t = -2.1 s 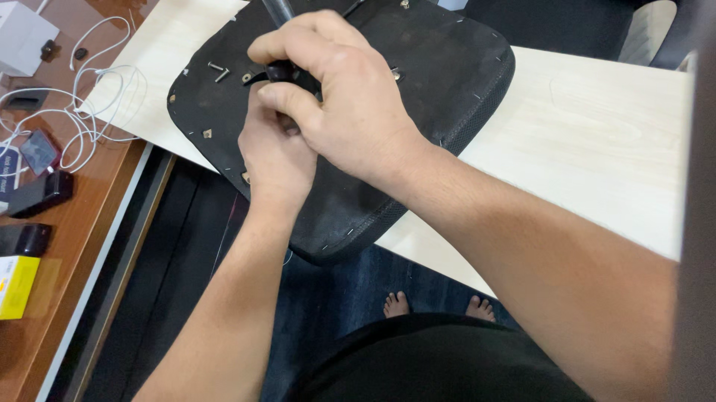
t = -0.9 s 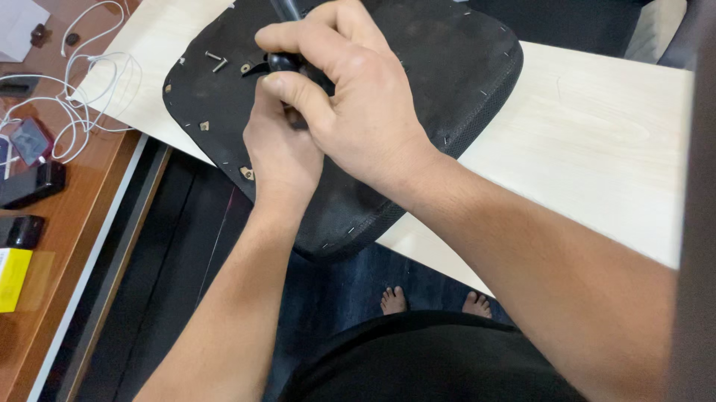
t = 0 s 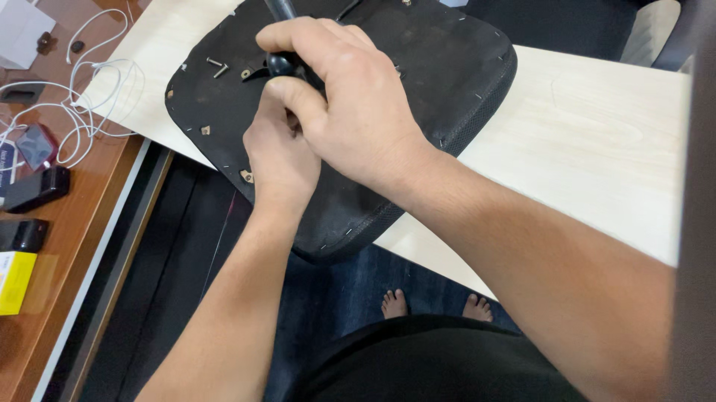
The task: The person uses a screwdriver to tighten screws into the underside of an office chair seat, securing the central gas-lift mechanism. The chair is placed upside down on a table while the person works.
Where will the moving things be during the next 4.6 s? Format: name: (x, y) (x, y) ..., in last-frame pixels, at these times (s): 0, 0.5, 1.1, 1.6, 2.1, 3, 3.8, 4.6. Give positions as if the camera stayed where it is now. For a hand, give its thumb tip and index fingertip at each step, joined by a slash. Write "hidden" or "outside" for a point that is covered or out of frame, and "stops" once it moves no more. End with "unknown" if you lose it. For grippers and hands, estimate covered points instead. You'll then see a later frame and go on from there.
black-handled screwdriver: (288, 89) (285, 86) (288, 96) (290, 107) (283, 75) (283, 88) (277, 99) (275, 86)
left hand: (322, 101)/(303, 98) (317, 98)/(305, 90) (309, 104)/(302, 103) (314, 105)/(302, 94) (325, 107)/(303, 103) (310, 104)/(296, 93) (322, 93)/(288, 86) (317, 93)/(307, 89)
right hand: (284, 82)/(268, 43) (288, 77)/(267, 36) (291, 74)/(268, 45) (280, 70)/(268, 57) (270, 81)/(279, 50) (278, 60)/(262, 44) (264, 71)/(250, 49) (269, 65)/(252, 38)

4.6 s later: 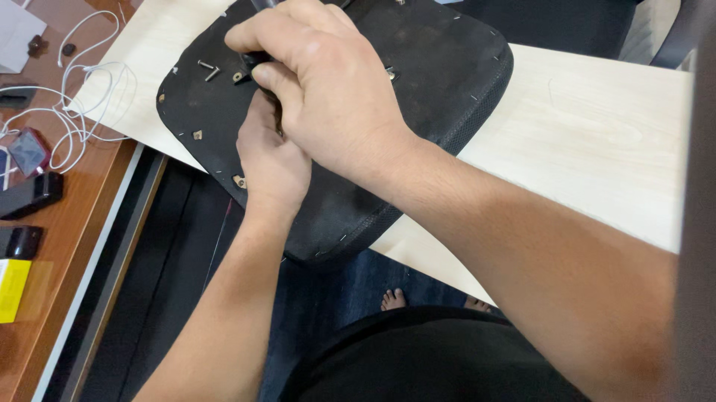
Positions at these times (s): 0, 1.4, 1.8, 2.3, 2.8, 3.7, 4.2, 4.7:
black-handled screwdriver: (266, 89) (280, 71) (281, 48) (322, 79) (406, 113) (408, 120) (422, 139) (449, 176)
black office chair seat with gas-lift mechanism: (331, 109) (331, 109) (331, 109) (331, 109) (331, 109) (302, 72) (296, 61) (292, 63)
silver screw: hidden hidden hidden hidden (244, 90) outside stops
left hand: (309, 95)/(300, 91) (316, 120)/(310, 100) (321, 137)/(315, 131) (315, 120)/(310, 115) (261, 103)/(249, 84) (231, 109)/(185, 113) (218, 80)/(183, 74) (202, 73)/(173, 63)
right hand: (259, 68)/(241, 42) (271, 80)/(255, 23) (275, 55)/(267, 9) (317, 1)/(331, 3) (453, 43)/(468, 43) (465, 58)/(471, 68) (488, 79)/(487, 85) (450, 81)/(488, 91)

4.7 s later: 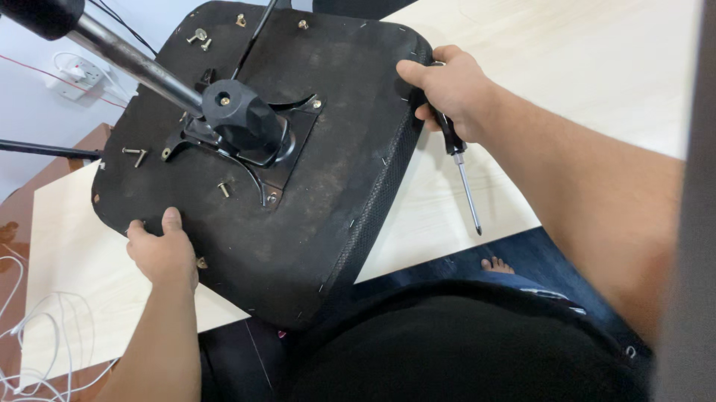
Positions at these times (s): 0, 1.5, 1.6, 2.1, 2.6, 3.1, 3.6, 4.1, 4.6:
black-handled screwdriver: (455, 147) (504, 171) (517, 152) (536, 140) (513, 224) (433, 188) (303, 83) (284, 82) (267, 85)
black office chair seat with gas-lift mechanism: (260, 147) (298, 95) (307, 87) (306, 87) (287, 102) (294, 112) (283, 127) stops
left hand: (172, 213)/(137, 224) (233, 137)/(201, 124) (262, 138)/(215, 125) (310, 226)/(260, 151) (244, 223)/(218, 155) (229, 208)/(209, 163) (308, 150)/(304, 117) (317, 137)/(312, 135) (324, 134)/(317, 132)
right hand: (405, 70)/(434, 59) (463, 80)/(479, 93) (484, 59)/(516, 57) (483, 76)/(506, 58) (425, 141)/(456, 123) (353, 147)/(363, 135) (287, 38)/(291, 57) (247, 87)/(243, 58) (246, 101)/(235, 68)

